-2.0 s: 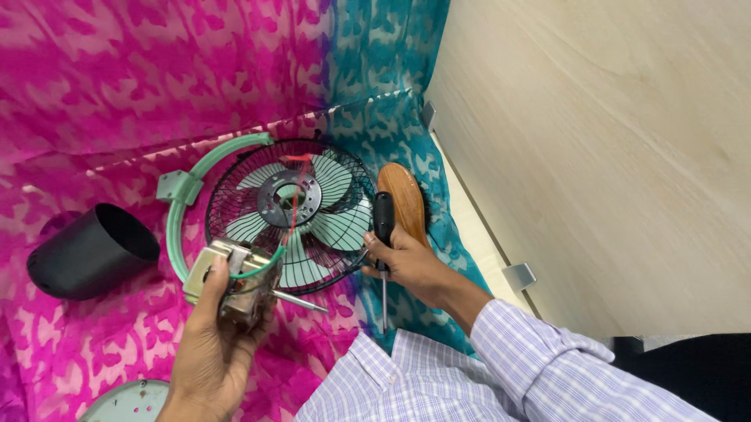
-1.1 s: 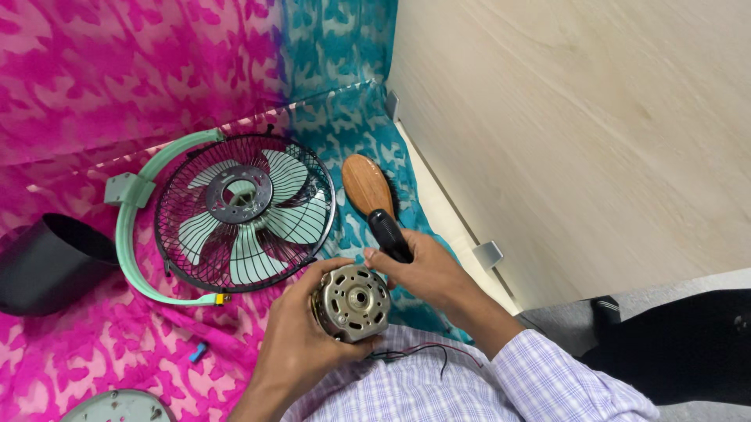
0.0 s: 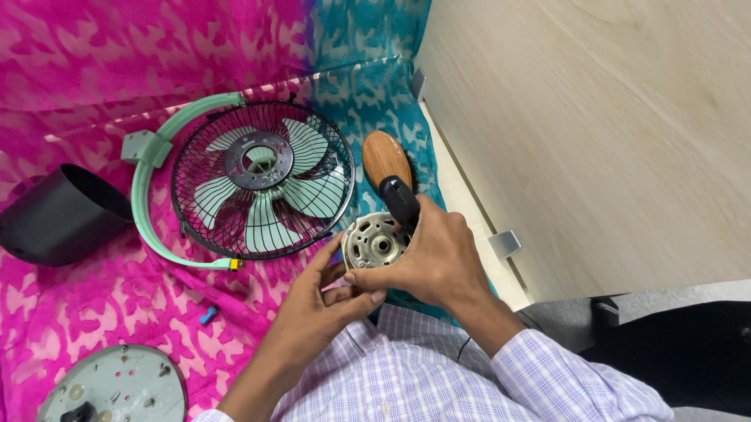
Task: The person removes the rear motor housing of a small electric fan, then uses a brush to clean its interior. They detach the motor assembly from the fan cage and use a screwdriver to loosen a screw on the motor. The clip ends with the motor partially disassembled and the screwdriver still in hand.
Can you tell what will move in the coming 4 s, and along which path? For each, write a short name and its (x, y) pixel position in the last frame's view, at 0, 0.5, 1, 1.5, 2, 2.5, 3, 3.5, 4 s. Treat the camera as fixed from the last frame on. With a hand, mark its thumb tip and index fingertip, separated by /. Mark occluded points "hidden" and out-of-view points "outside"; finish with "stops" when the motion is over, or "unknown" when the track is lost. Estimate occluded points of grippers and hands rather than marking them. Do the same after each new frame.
metal fan motor with wires: (378, 246) (380, 255) (370, 247) (361, 253) (358, 238) (358, 247) (358, 249) (355, 255) (357, 257)
black-handled screwdriver: (404, 211) (409, 223) (419, 238) (426, 244) (411, 233) (409, 227) (415, 231) (411, 237) (435, 212)
left hand: (378, 296)/(349, 230) (380, 298)/(348, 237) (368, 262)/(342, 226) (380, 277)/(332, 213) (359, 284)/(369, 215) (355, 282)/(331, 252) (373, 277)/(332, 227) (368, 284)/(334, 229) (369, 287)/(334, 237)
right hand: (354, 277)/(401, 224) (358, 287)/(399, 238) (380, 252)/(398, 233) (399, 218)/(397, 240) (369, 253)/(379, 238) (366, 241)/(369, 229) (383, 236)/(393, 234) (388, 240)/(393, 236) (421, 206)/(421, 211)

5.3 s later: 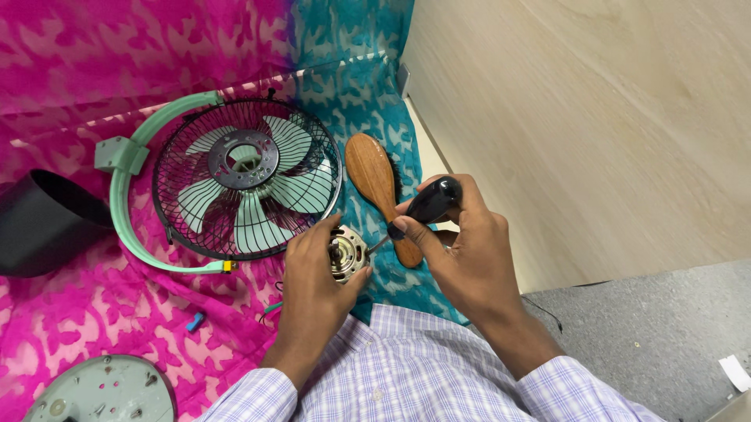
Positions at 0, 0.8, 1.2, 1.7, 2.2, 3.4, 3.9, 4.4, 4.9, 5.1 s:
black-handled screwdriver: (418, 213) (403, 211) (387, 217) (401, 225) (412, 206) (389, 209) (387, 228) (394, 207) (380, 220) (392, 222)
right hand: (400, 220)/(422, 192) (376, 224)/(403, 197) (353, 220)/(388, 201) (383, 224)/(389, 206) (383, 187)/(426, 189) (374, 202)/(376, 174) (385, 232)/(368, 197) (377, 209)/(393, 187) (375, 237)/(372, 220) (382, 233)/(382, 227)

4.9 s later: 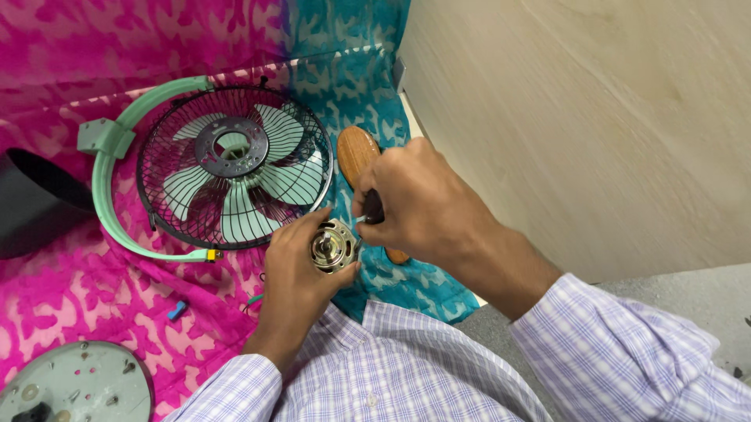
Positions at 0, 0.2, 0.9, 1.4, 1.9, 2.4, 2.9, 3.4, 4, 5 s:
black-handled screwdriver: (372, 209) (383, 211) (390, 214) (388, 199) (376, 199) (372, 188) (380, 192) (384, 189) (369, 183) (362, 182)
black fan cage with mint blades and bracket: (235, 165) (235, 165) (235, 165) (235, 165) (235, 165) (235, 165) (241, 161) (221, 133) stops
left hand: (356, 269)/(329, 208) (354, 268)/(326, 208) (360, 273)/(329, 213) (358, 269)/(327, 211) (360, 268)/(329, 210) (353, 273)/(317, 207) (280, 230)/(265, 234) (327, 223)/(316, 211) (352, 264)/(324, 207) (348, 270)/(330, 204)
right hand: (366, 226)/(364, 209) (374, 222)/(373, 216) (390, 237)/(382, 235) (362, 206)/(382, 171) (346, 203)/(353, 184) (374, 199)/(358, 155) (366, 197)/(369, 178) (393, 195)/(380, 142) (377, 184)/(365, 141) (351, 182)/(347, 160)

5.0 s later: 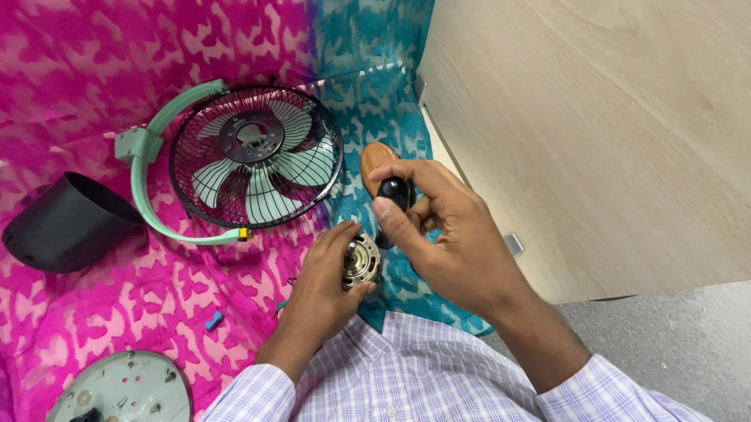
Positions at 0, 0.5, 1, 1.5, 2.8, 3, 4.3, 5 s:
black-handled screwdriver: (391, 209) (392, 213) (396, 222) (388, 223) (390, 230) (393, 224) (388, 229) (410, 230)
right hand: (381, 210)/(377, 186) (395, 211)/(384, 178) (396, 227)/(386, 189) (388, 239)/(376, 191) (378, 243)/(369, 203) (385, 247)/(377, 203) (396, 238)/(360, 197) (400, 235)/(391, 207)

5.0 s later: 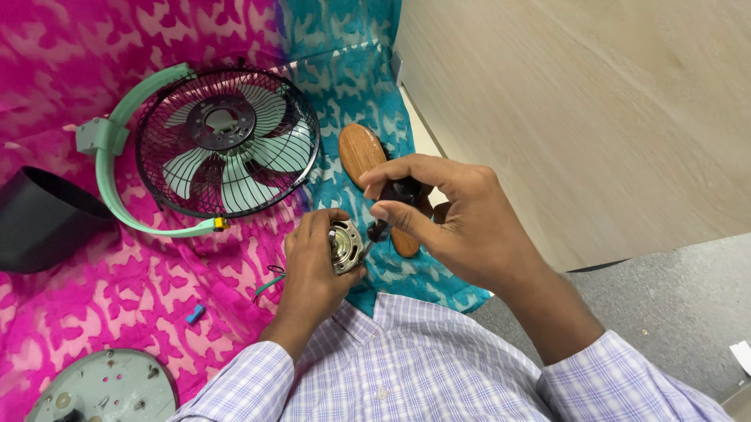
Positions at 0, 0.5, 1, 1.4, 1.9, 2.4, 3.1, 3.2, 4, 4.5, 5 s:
black-handled screwdriver: (391, 207) (381, 211) (382, 205) (384, 205) (379, 204) (385, 210) (381, 201) (376, 198) (381, 208) (380, 211) (388, 211)
right hand: (380, 213)/(370, 184) (381, 225)/(353, 178) (388, 214)/(365, 186) (375, 216)/(372, 173) (365, 209)/(368, 188) (366, 214)/(380, 183) (371, 211)/(362, 175) (382, 214)/(345, 186) (368, 217)/(351, 161) (372, 216)/(346, 174) (387, 215)/(370, 167)

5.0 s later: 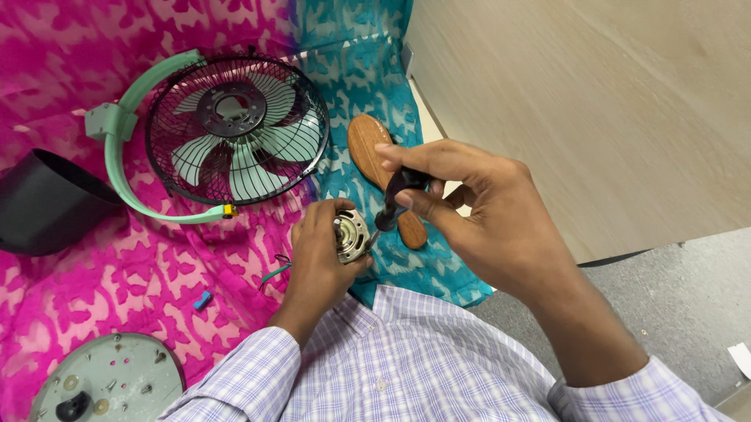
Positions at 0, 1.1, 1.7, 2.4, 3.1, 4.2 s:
metal fan motor with wires: (349, 234) (346, 234) (347, 233) (348, 235) (323, 234) (339, 242)
black-handled screwdriver: (398, 198) (378, 189) (386, 189) (381, 193) (441, 155) hidden
left hand: (371, 263)/(349, 205) (370, 262)/(347, 204) (369, 261)/(347, 204) (369, 264)/(349, 207) (354, 257)/(312, 209) (351, 243)/(316, 205)
right hand: (396, 202)/(380, 153) (374, 213)/(356, 152) (370, 210)/(365, 161) (390, 200)/(358, 162) (485, 135)/(481, 123) (358, 228)/(359, 218)

